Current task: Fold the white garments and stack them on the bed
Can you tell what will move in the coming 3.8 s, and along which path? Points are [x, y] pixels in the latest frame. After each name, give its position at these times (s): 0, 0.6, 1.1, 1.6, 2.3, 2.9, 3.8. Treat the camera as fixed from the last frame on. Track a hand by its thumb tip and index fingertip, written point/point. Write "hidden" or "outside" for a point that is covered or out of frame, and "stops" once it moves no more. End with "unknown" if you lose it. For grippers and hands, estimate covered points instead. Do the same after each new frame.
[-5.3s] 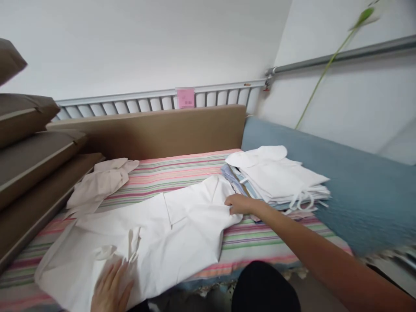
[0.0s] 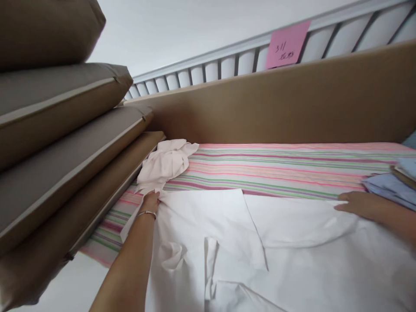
white short-sleeved garment: [254, 251] [277, 292] [292, 311] [278, 304] [248, 258] [242, 256] [216, 262]
left hand: [161, 184]/[161, 185] [192, 281]/[189, 246] [146, 300]/[150, 281] [142, 263]/[148, 248] [159, 194]/[165, 192] [163, 187]/[167, 187] [178, 302]/[185, 277]

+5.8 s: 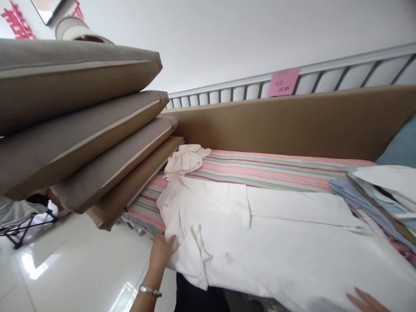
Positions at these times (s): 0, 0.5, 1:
white short-sleeved garment: [260, 243] [266, 247] [269, 253]
left hand: [175, 234]/[169, 233] [157, 255]/[156, 253] [160, 243]/[167, 241]

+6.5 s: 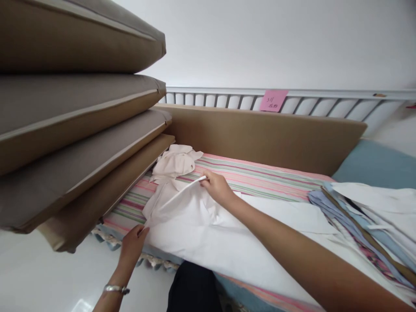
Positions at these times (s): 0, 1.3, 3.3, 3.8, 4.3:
white short-sleeved garment: [240, 238] [257, 244] [269, 248] stops
left hand: [148, 227]/[147, 233] [160, 229]/[160, 226] [225, 255]/[224, 236] [228, 256]/[223, 236] [210, 244]/[208, 231]
right hand: [204, 182]/[200, 182] [218, 206]/[219, 198] unknown

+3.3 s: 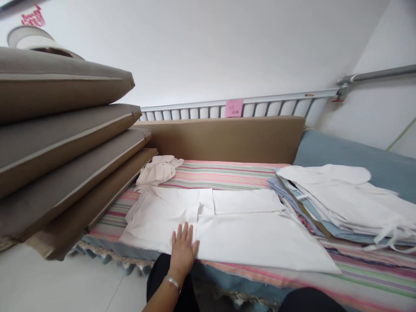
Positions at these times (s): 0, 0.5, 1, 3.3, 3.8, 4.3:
left hand: [194, 241]/[192, 226] [195, 241]/[192, 226] [181, 234]/[181, 225] [177, 236]/[178, 221] [178, 249]/[178, 230] [124, 235]/[123, 235]

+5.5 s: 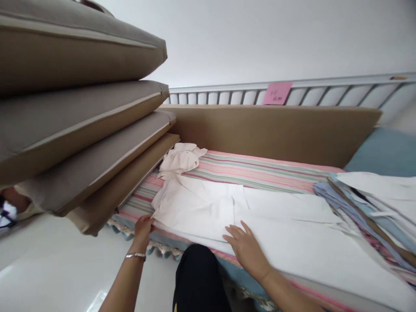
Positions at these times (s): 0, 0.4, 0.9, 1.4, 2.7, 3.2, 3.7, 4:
white short-sleeved garment: [257, 225] [251, 225] [251, 225] [251, 225] [252, 219] [247, 218] [234, 210] [234, 210]
left hand: [153, 218]/[152, 216] [174, 209]/[174, 201] [178, 215]/[175, 204] [178, 214]/[174, 204] [178, 177]/[180, 170] [176, 178]/[180, 179] [206, 197]/[205, 188] [209, 196]/[210, 190]
right hand: [229, 241]/[221, 238] [218, 228]/[214, 225] [193, 222]/[194, 206] [216, 213]/[216, 200] [220, 213]/[219, 200] [220, 215]/[219, 200] [222, 213]/[222, 199] [233, 214]/[231, 203]

